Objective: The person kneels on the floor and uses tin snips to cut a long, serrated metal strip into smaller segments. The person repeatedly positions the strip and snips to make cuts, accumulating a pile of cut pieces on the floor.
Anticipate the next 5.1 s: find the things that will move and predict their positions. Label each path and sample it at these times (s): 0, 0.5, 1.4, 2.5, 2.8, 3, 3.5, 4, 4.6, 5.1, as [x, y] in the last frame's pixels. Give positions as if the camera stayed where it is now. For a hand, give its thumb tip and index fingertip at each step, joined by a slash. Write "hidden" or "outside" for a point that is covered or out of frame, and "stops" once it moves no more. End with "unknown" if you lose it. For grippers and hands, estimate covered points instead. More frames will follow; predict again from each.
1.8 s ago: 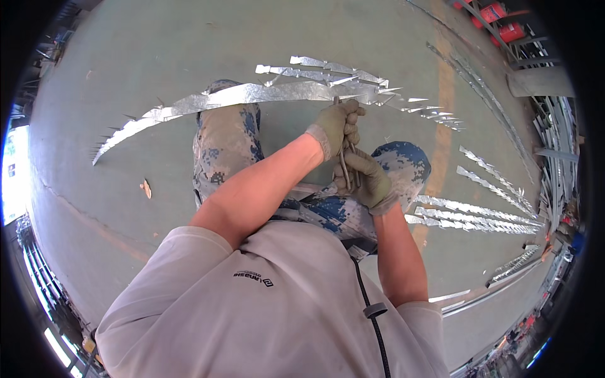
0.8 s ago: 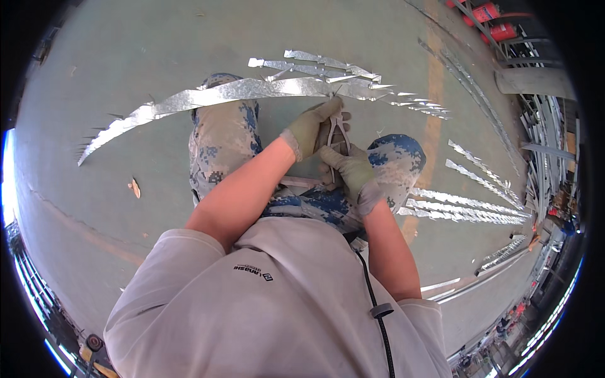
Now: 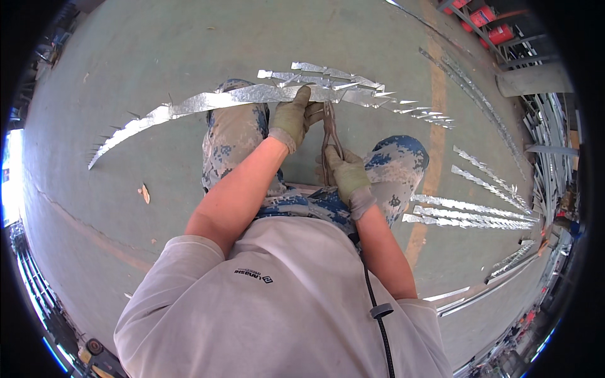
long serrated metal strip: [282, 94] [280, 93] [280, 94] [282, 92] [283, 90] [284, 91] [287, 95] [286, 92] [302, 80] [301, 92]
metal snips (pliers): [330, 134] [329, 134] [327, 134] [336, 129] [334, 133] [331, 139] [330, 141] [328, 132] [360, 128] [353, 138]
left hand: [308, 89]/[314, 88] [308, 89]/[313, 86] [310, 90]/[314, 90] [318, 89]/[325, 92] [347, 107]/[346, 112] [343, 106]/[345, 112] [345, 111]/[350, 117] [334, 104]/[343, 108] [298, 74]/[311, 71] [316, 83]/[329, 85]
right hand: [328, 148]/[322, 152] [325, 149]/[320, 154] [315, 147]/[313, 155] [329, 149]/[337, 148] [314, 145]/[333, 140] [322, 151]/[316, 151] [316, 150]/[317, 155] [313, 147]/[313, 153] [363, 133]/[345, 146] [351, 144]/[341, 150]

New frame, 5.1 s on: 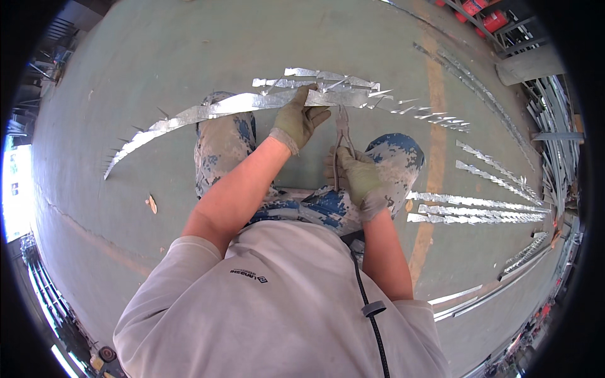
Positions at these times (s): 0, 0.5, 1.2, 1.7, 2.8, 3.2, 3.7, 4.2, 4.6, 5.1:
long serrated metal strip: [288, 98] [285, 101] [284, 102] [282, 101] [285, 99] [286, 99] [283, 104] [280, 100] [278, 100] [274, 99]
metal snips (pliers): [342, 140] [335, 140] [334, 139] [335, 141] [337, 145] [338, 141] [333, 146] [333, 134] [330, 140] [327, 138]
left hand: [302, 88]/[316, 89] [307, 90]/[319, 91] [308, 93]/[319, 89] [306, 91]/[319, 91] [346, 110]/[347, 114] [349, 110]/[351, 114] [339, 107]/[350, 111] [302, 104]/[310, 102] [299, 95]/[310, 96] [300, 95]/[311, 96]
right hand: [340, 147]/[332, 153] [332, 149]/[327, 159] [330, 149]/[326, 160] [324, 150]/[323, 151] [320, 153]/[325, 145] [338, 152]/[330, 156] [316, 153]/[323, 159] [332, 145]/[323, 153] [329, 153]/[323, 158] [320, 151]/[317, 156]

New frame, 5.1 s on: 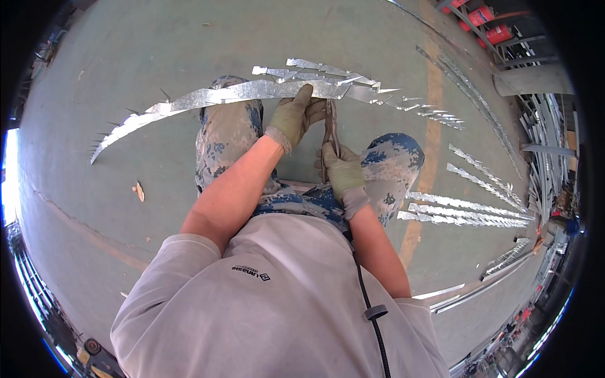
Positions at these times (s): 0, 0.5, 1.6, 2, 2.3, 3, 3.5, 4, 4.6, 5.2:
long serrated metal strip: [282, 89] [280, 90] [283, 90] [285, 94] [284, 94] [284, 92] [282, 92] [306, 89] [335, 86] [293, 91]
metal snips (pliers): [331, 132] [329, 130] [324, 138] [329, 138] [326, 140] [330, 138] [327, 137] [320, 129] [354, 126] [333, 139]
left hand: [309, 87]/[319, 89] [310, 89]/[318, 90] [350, 121]/[339, 120] [347, 118]/[339, 122] [349, 109]/[348, 117] [350, 109]/[352, 117] [342, 104]/[352, 114] [254, 83]/[267, 77] [302, 78]/[310, 76] [314, 88]/[319, 90]
right hand: [323, 145]/[319, 149] [320, 141]/[317, 148] [300, 155]/[306, 158] [302, 154]/[309, 146] [309, 155]/[328, 149] [320, 151]/[321, 157] [314, 149]/[314, 156] [320, 142]/[302, 149] [350, 138]/[333, 139] [328, 151]/[320, 160]

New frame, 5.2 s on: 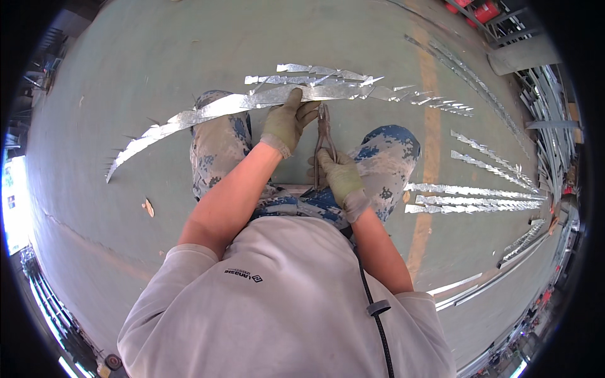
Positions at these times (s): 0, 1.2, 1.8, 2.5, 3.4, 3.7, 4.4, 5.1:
long serrated metal strip: [279, 95] [269, 100] [262, 101] stops
metal snips (pliers): [324, 138] [330, 135] [325, 141] [330, 139] [322, 142] [315, 136] [312, 134] [310, 138]
left hand: [298, 90]/[305, 91] [346, 116]/[338, 115] [338, 109]/[341, 116] [340, 106]/[346, 115] [278, 90]/[290, 90] [302, 105]/[308, 103] [307, 110]/[312, 104] [308, 110]/[313, 105]
right hand: [320, 151]/[313, 161] [315, 150]/[318, 147] [319, 157]/[321, 153] [317, 155]/[319, 159] [324, 156]/[310, 161] [313, 153]/[307, 158] [302, 150]/[302, 156] [297, 149]/[296, 157]

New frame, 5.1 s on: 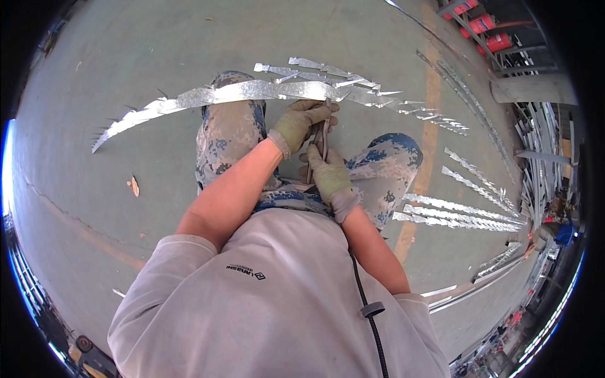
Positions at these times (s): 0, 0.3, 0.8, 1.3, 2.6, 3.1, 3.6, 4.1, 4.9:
long serrated metal strip: [282, 90] [282, 90] [283, 90] [283, 89] [286, 89] [288, 88] [317, 87] [328, 78] [297, 86]
metal snips (pliers): [323, 136] [326, 134] [324, 141] [324, 140] [325, 137] [322, 139] [319, 129] [368, 132] [340, 130]
left hand: [327, 108]/[331, 104] [338, 116]/[337, 118] [343, 116]/[338, 122] [348, 114]/[337, 121] [344, 111]/[347, 118] [333, 102]/[346, 110] [241, 86]/[262, 83] [306, 77]/[320, 78] [322, 85]/[327, 87]
right hand: [310, 145]/[305, 152] [311, 147]/[316, 153] [307, 156]/[309, 159] [298, 158]/[304, 149] [321, 151]/[317, 163] [307, 152]/[309, 160] [316, 141]/[304, 155] [370, 140]/[346, 146] [336, 146]/[330, 154]

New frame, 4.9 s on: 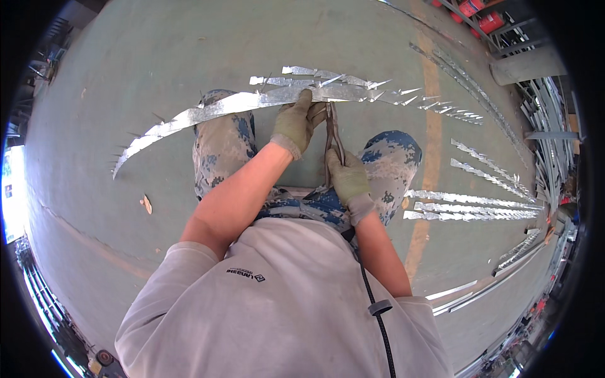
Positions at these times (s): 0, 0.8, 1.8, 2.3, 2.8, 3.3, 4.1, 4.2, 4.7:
long serrated metal strip: [284, 95] [283, 97] [281, 99] [281, 98] [281, 97] [278, 102] [282, 96] [291, 91] [301, 93]
metal snips (pliers): [332, 134] [329, 134] [326, 138] [331, 140] [333, 142] [325, 145] [324, 133] [329, 132] [358, 134]
left hand: [307, 92]/[313, 92] [307, 94]/[313, 95] [342, 115]/[338, 122] [348, 116]/[348, 123] [351, 107]/[354, 116] [331, 107]/[337, 118] [252, 93]/[260, 86] [256, 88]/[263, 80] [301, 85]/[305, 78]
right hand: [328, 151]/[325, 159] [322, 150]/[319, 157] [309, 151]/[326, 142] [321, 160]/[336, 151] [344, 152]/[329, 164] [311, 160]/[317, 165] [325, 153]/[308, 162] [330, 152]/[312, 161] [353, 151]/[338, 155]

